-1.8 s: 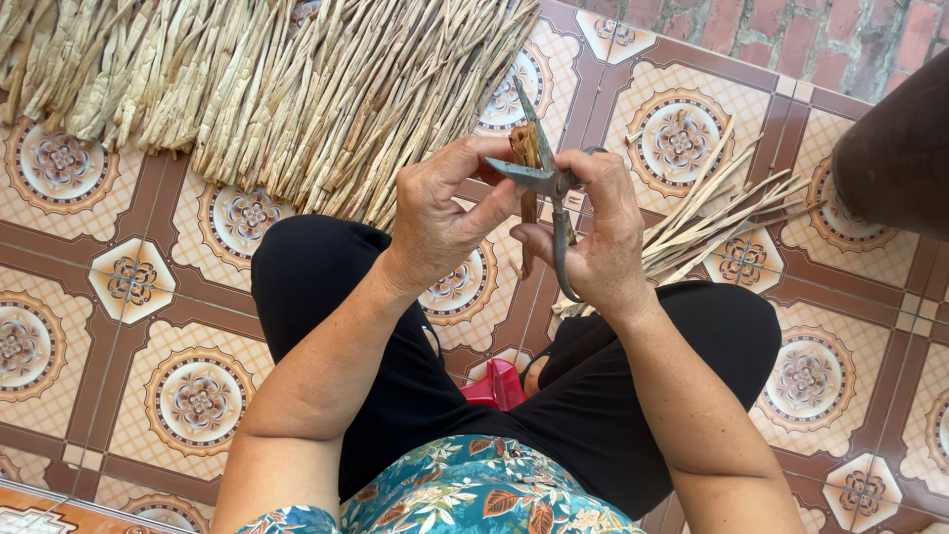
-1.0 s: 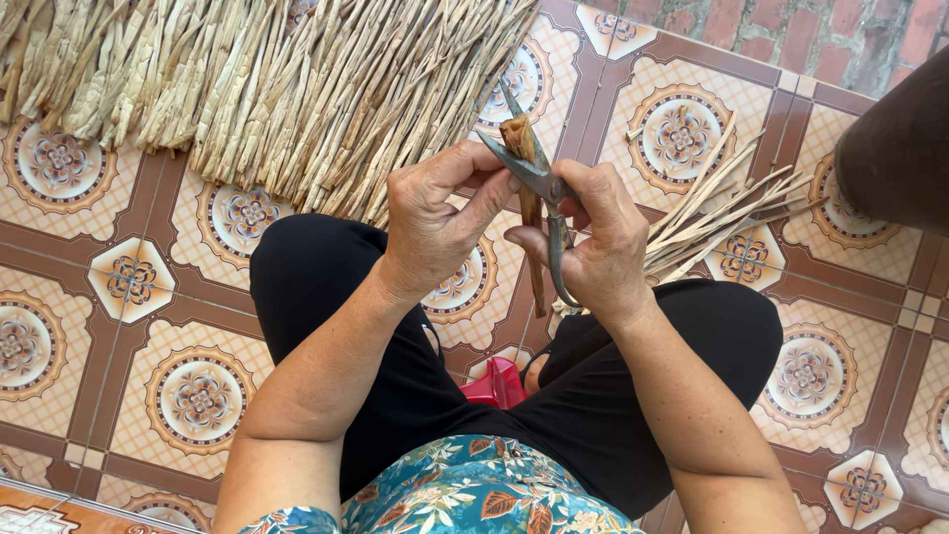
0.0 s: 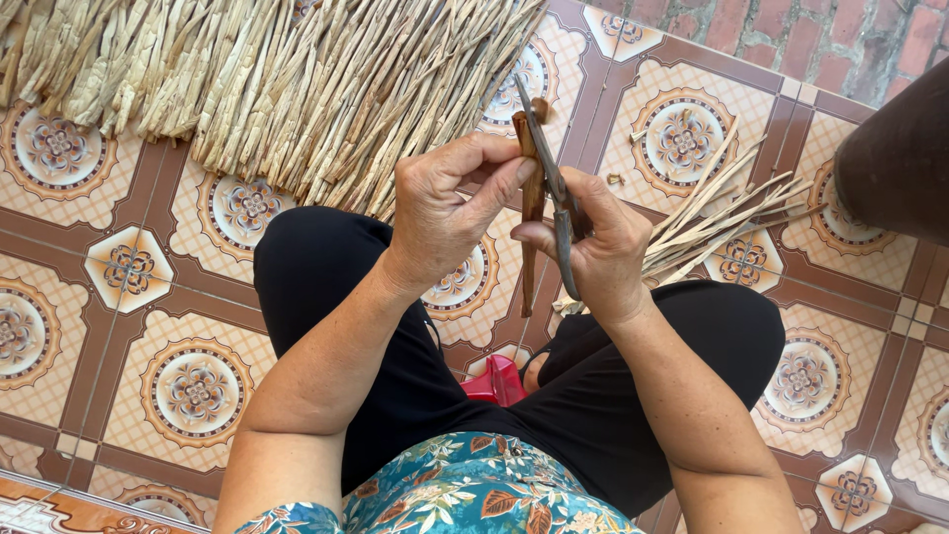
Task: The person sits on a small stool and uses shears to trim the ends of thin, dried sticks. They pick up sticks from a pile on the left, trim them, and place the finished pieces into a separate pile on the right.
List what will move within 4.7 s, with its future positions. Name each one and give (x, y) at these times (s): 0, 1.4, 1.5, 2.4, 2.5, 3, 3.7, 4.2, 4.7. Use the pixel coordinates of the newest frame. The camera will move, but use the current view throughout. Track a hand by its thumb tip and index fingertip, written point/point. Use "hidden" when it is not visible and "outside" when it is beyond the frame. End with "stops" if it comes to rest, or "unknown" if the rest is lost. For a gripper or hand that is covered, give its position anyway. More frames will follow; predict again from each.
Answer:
large metal shears: (556, 185) (883, 130) (872, 125) (823, 100) (819, 104) (735, 108) (681, 139) (622, 153) (577, 166)
thin dried stick: hidden hidden hidden (491, 136) (510, 130) (602, 128) (561, 247) (558, 194) (544, 202)
left hand: (525, 165)/(529, 155) (526, 241)/(533, 236) (472, 205)/(471, 210) (452, 226)/(441, 215) (481, 220)/(472, 194) (601, 133)/(611, 122) (582, 188)/(598, 160) (549, 153)/(546, 137) (540, 157)/(535, 137)
right hand: (513, 234)/(552, 172) (881, 152)/(846, 131) (864, 149)/(836, 127) (797, 116)/(774, 120) (794, 117)/(772, 119) (659, 137)/(699, 92) (599, 189)/(629, 135) (562, 207)/(600, 134) (525, 214)/(586, 143)

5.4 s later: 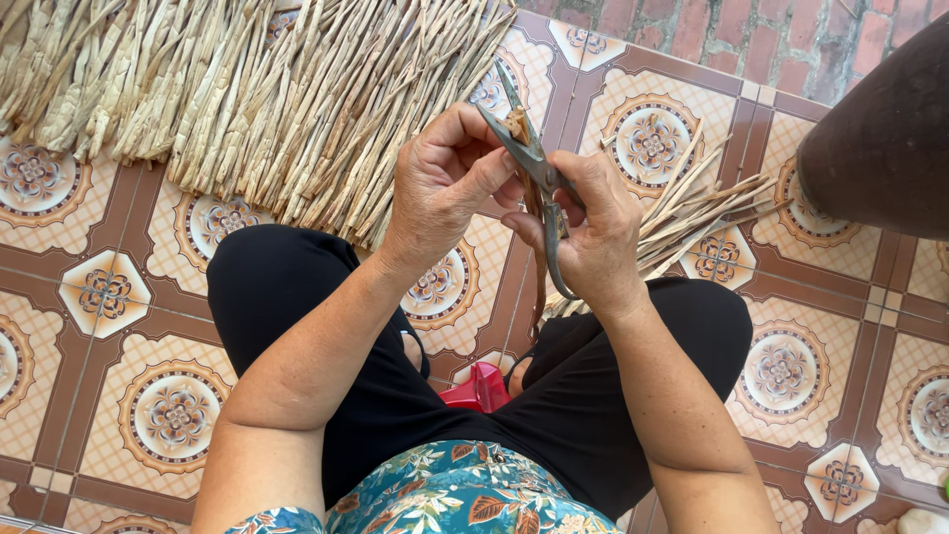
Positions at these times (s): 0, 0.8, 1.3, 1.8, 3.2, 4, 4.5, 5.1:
large metal shears: (543, 175) (570, 170) (701, 115) (894, 170) (808, 97) (651, 139) (605, 146) (607, 144)
thin dried stick: (535, 220) (528, 200) (566, 174) (674, 164) hidden hidden hidden hidden
thin dried stick: hidden hidden hidden hidden (485, 151) (546, 218) (533, 254) (544, 245)
left hand: (509, 153)/(504, 150) (505, 144)/(501, 139) (564, 182)/(581, 165) (629, 263)/(640, 260) (440, 231)/(427, 222) (563, 168)/(572, 143) (541, 184)/(549, 162) (533, 191)/(540, 175)
right hand: (499, 219)/(545, 163) (528, 194)/(560, 159) (665, 125)/(671, 117) (901, 168)/(861, 155) (787, 105)/(770, 113) (588, 180)/(619, 121) (547, 198)/(566, 148) (552, 202)/(564, 149)

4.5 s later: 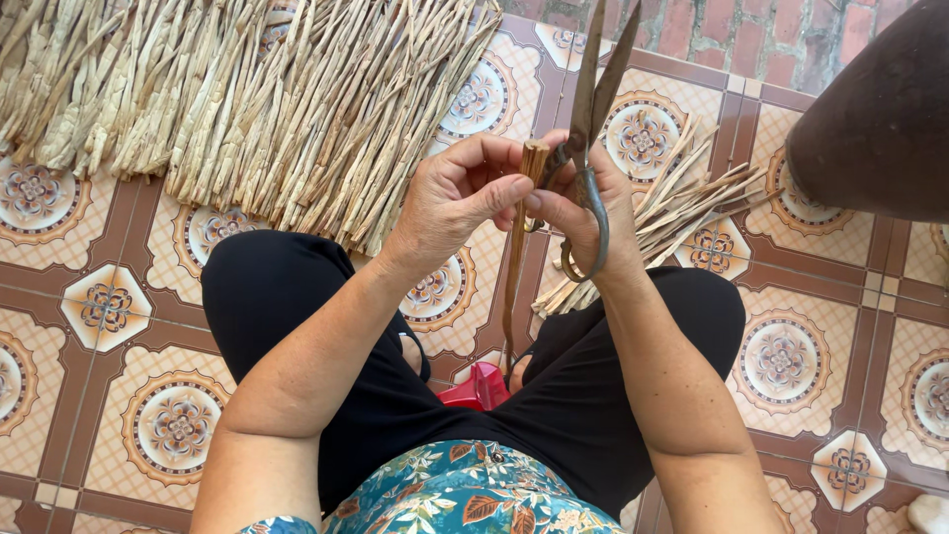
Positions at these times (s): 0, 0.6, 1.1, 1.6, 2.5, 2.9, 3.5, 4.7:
large metal shears: (580, 145) (581, 143) (527, 168) (523, 173) (526, 181) (522, 177) (753, 104) (757, 87)
thin dried stick: (516, 252) (525, 243) (502, 184) (511, 200) (514, 215) (511, 221) (536, 166) hidden
left hand: (518, 184)/(526, 163) (510, 191)/(517, 175) (486, 164)/(478, 142) (489, 168)/(479, 154) (495, 166)/(487, 155) (492, 158)/(486, 151) (568, 189)/(584, 184) (387, 209)/(373, 196)
right hand: (527, 197)/(543, 148) (531, 201)/(541, 150) (487, 227)/(525, 150) (482, 224)/(519, 158) (481, 226)/(515, 168) (485, 227)/(512, 169) (732, 119)/(713, 103) (734, 105)/(718, 102)

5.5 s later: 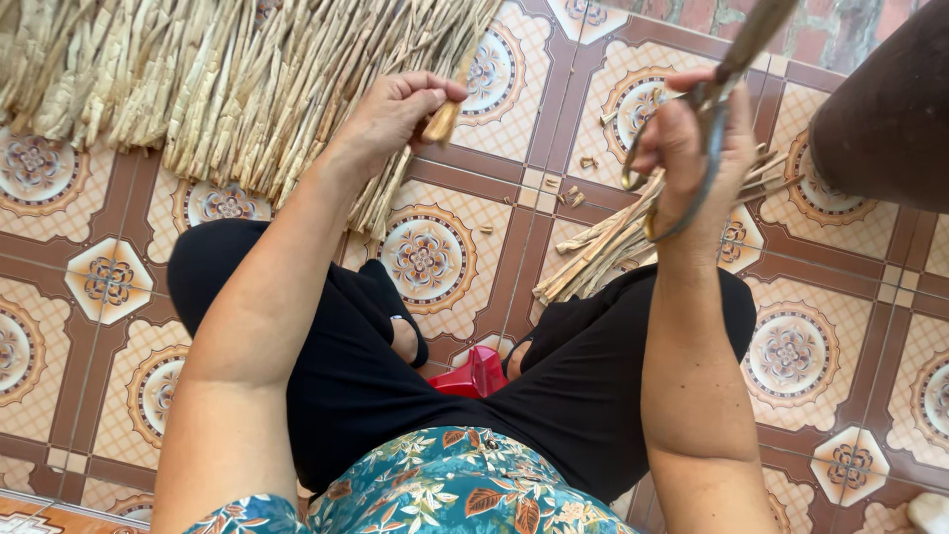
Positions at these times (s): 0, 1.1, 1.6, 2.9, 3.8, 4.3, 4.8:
large metal shears: (718, 89) (639, 131) (641, 127) (573, 150) (566, 164) (523, 167) (521, 167)
thin dried stick: (466, 67) (516, 219) (524, 244) (496, 227) (506, 220) stops
left hand: (443, 92)/(464, 95) (530, 194)/(541, 181) (533, 192)/(532, 168) (487, 157)/(488, 147) (492, 152)/(491, 130) (476, 151)/(483, 125) (478, 152)/(485, 134)
right hand: (671, 101)/(671, 91) (558, 176)/(592, 125) (565, 177)/(595, 126) (508, 203)/(530, 150) (503, 208)/(547, 147) (476, 220)/(527, 144) (475, 215)/(525, 149)

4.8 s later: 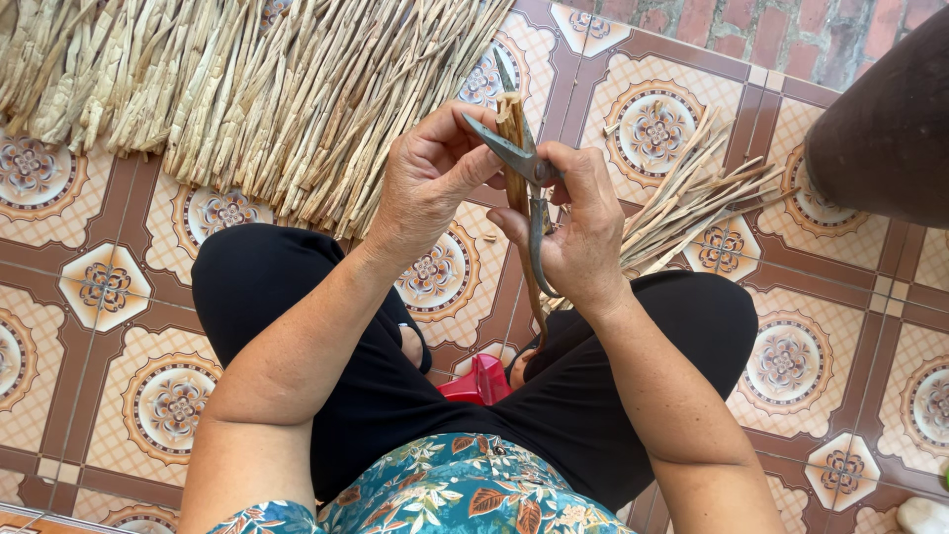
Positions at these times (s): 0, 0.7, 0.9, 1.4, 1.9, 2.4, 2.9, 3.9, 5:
large metal shears: (534, 169) (533, 172) (534, 172) (531, 171) (585, 154) (870, 113) (861, 108) (775, 87) (614, 127)
thin dried stick: (520, 215) (522, 223) (523, 226) (521, 227) (508, 212) (639, 129) (654, 208) hidden hidden
left hand: (495, 153)/(501, 136) (497, 146)/(504, 145) (497, 146)/(504, 145) (493, 141)/(501, 137) (489, 131)/(492, 125) (605, 242)/(623, 227) (561, 305)/(588, 304) (390, 205)/(385, 202) (525, 186)/(540, 185)
right hand: (487, 216)/(538, 151) (485, 216)/(536, 156) (485, 218)/(537, 158) (485, 215)/(528, 159) (536, 177)/(566, 145) (844, 122)/(819, 112) (853, 128)/(815, 118) (761, 91)/(741, 96) (552, 171)/(578, 117)

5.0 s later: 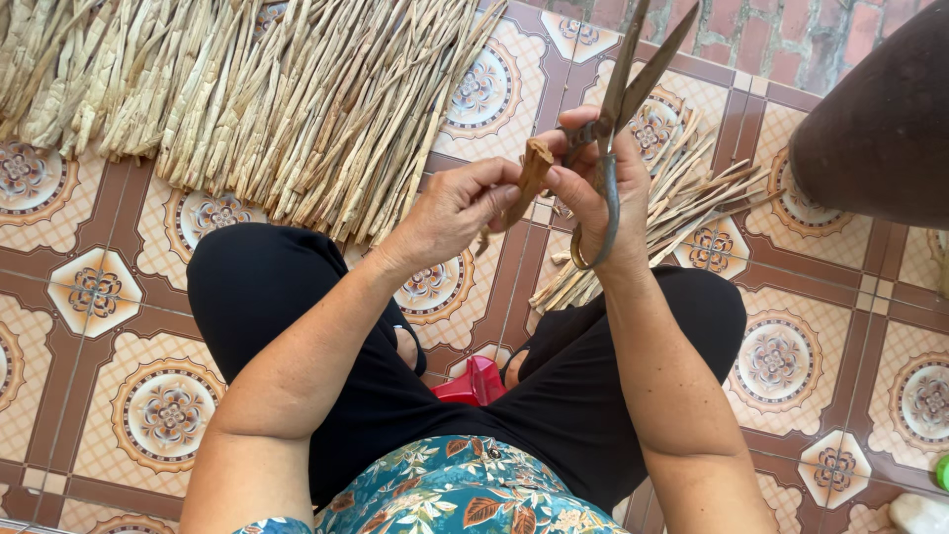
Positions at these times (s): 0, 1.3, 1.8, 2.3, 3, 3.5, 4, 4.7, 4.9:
large metal shears: (605, 129) (621, 138) (582, 161) (579, 148) (550, 158) (586, 156) (577, 159) (513, 161) (513, 163)
thin dried stick: (519, 193) (527, 202) (517, 172) (520, 209) (489, 216) (482, 237) (498, 234) (503, 214) (504, 214)
left hand: (519, 186)/(534, 186) (526, 196)/(529, 181) (519, 191)/(527, 178) (497, 165)/(509, 152) (501, 173)/(502, 153) (512, 180)/(509, 172) (513, 181)/(514, 169) (482, 157)/(469, 144) (481, 158)/(467, 148)
right hand: (545, 172)/(570, 119) (553, 189)/(576, 132) (527, 183)/(560, 137) (529, 178)/(551, 136) (502, 190)/(524, 149) (520, 178)/(561, 135) (520, 177)/(557, 135) (472, 218)/(517, 145) (475, 215)/(517, 147)

